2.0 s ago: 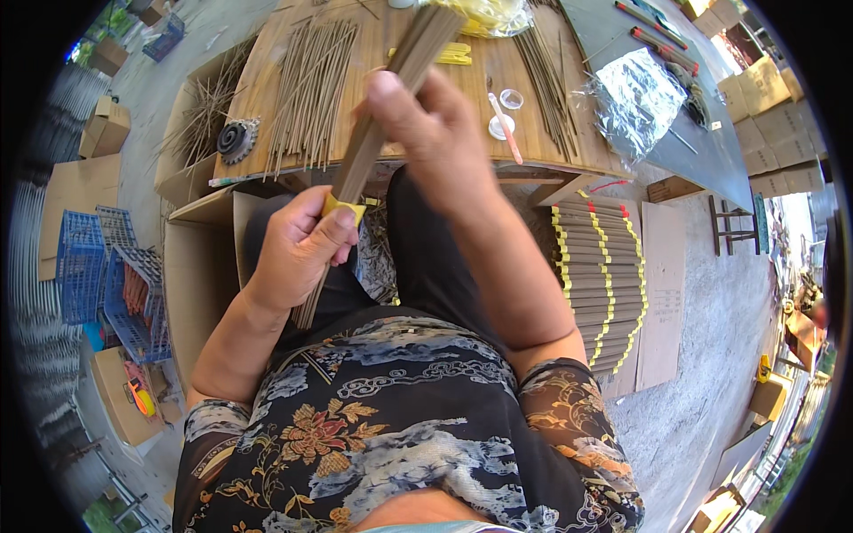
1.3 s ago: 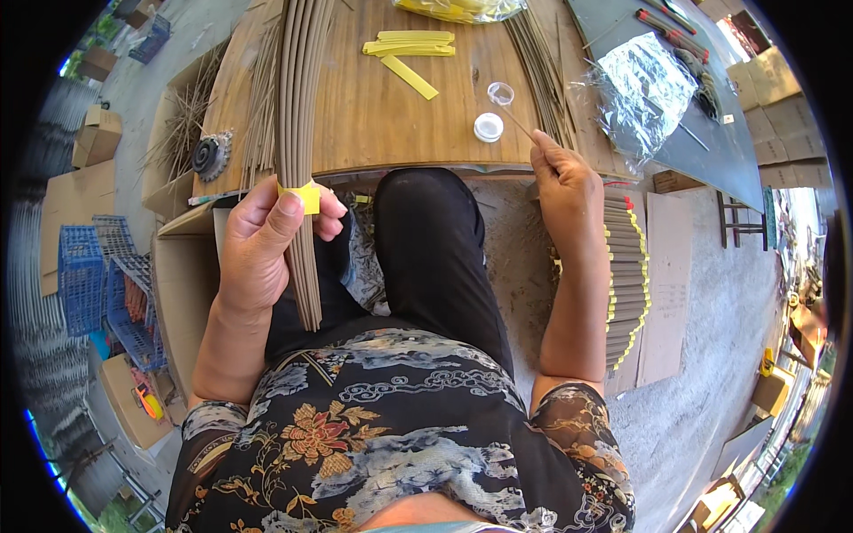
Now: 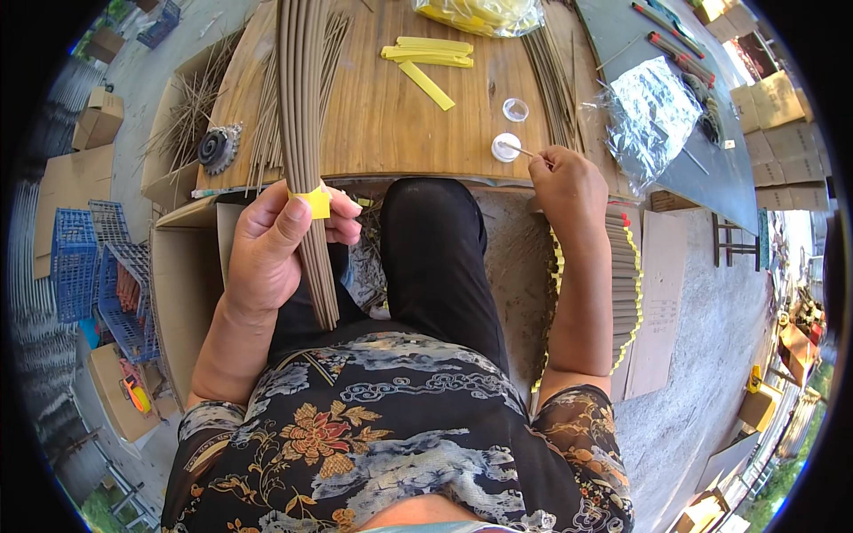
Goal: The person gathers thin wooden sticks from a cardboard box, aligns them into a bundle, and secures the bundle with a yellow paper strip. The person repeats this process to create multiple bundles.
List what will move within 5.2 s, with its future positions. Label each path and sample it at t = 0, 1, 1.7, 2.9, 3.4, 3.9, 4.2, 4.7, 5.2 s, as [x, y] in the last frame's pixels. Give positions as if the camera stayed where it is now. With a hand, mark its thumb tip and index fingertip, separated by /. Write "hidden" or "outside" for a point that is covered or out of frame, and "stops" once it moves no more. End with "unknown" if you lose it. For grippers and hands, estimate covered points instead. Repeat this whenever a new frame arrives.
bundle of thin wooden sticks with yellow paper band: [301, 147] [208, 211] [177, 260] [173, 266] [176, 258] [170, 262] [181, 248] [210, 187] [258, 177]
flat white glue spatula: [525, 152] [305, 260] [240, 308] [230, 329] [241, 321] [253, 312] [236, 320] [516, 137] [501, 150]
left hand: [295, 198]/[332, 196] [198, 254]/[246, 248] [174, 300]/[222, 294] [171, 312]/[223, 298] [166, 291]/[220, 288] [165, 290]/[218, 287] [172, 284]/[230, 276] [197, 231]/[247, 227] [242, 219]/[286, 216]
right hand: [541, 157]/[545, 165] [383, 264]/[365, 265] [317, 298]/[305, 308] [318, 317]/[301, 327] unknown

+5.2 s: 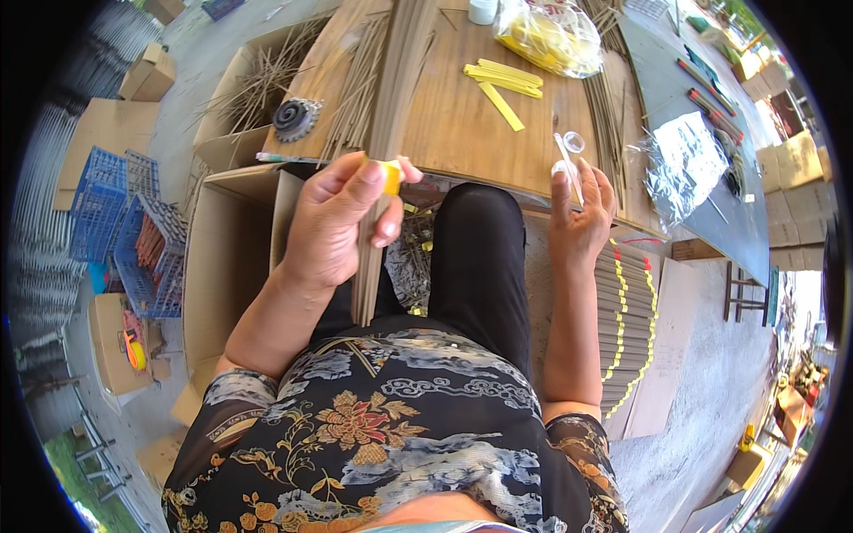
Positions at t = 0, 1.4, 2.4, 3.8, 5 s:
bundle of thin wooden sticks with yellow paper band: [385, 133] [357, 178] [348, 186] [315, 168] [313, 201]
left hand: [363, 164]/[399, 176] [318, 230]/[372, 210] [304, 222]/[384, 218] [179, 194]/[218, 89] [225, 85]/[245, 84]
right hand: [549, 183]/[571, 163] [349, 249]/[328, 223] [356, 253]/[333, 206] [313, 227]/[324, 216] [322, 228]/[349, 224]

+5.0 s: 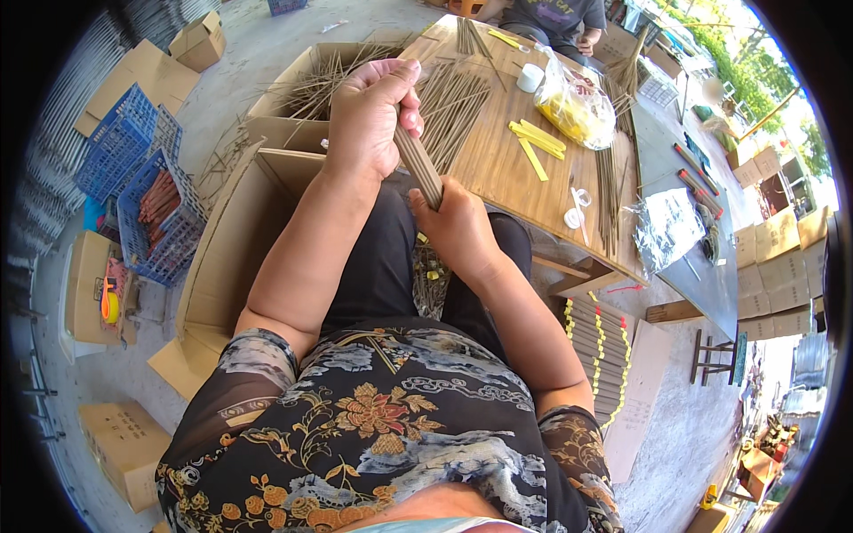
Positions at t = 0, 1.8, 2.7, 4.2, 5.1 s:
bundle of thin wooden sticks with yellow paper band: [422, 173] [437, 211] [432, 183] [449, 155] [425, 148]
left hand: [411, 60]/[414, 68] [437, 79]/[464, 69] [316, 44]/[394, 31] [486, 132]/[466, 101] [479, 116]/[474, 128]
right hand: [409, 202]/[427, 208] [421, 215]/[412, 225] [412, 196]/[408, 189] [411, 188]/[414, 167] [403, 201]/[405, 184]

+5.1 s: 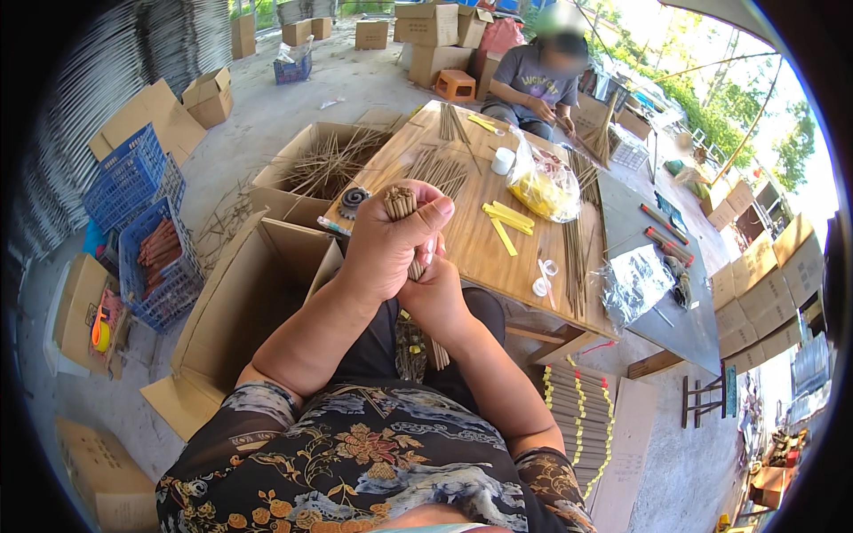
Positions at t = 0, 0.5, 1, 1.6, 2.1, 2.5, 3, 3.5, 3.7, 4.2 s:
bundle of thin wooden sticks with yellow paper band: [407, 227] [404, 214] [415, 229] [422, 235] [429, 210] [449, 246] [450, 243] [446, 249] [451, 270] [360, 359]
left hand: [445, 201]/[442, 210] [445, 200]/[444, 211] [459, 233]/[453, 239] [464, 225]/[459, 211] [466, 210]/[453, 161] [452, 257]/[459, 200] [446, 255]/[455, 204] [444, 260]/[451, 211] [453, 286]/[462, 252] [442, 354]/[441, 351]
right hand: [389, 270]/[391, 256] [388, 267]/[396, 247] [395, 271]/[401, 253] [393, 271]/[399, 236] [433, 265]/[455, 214] [452, 254]/[476, 219] [469, 258]/[473, 231] [450, 263]/[471, 239] [434, 272]/[457, 257] [424, 310]/[440, 311]

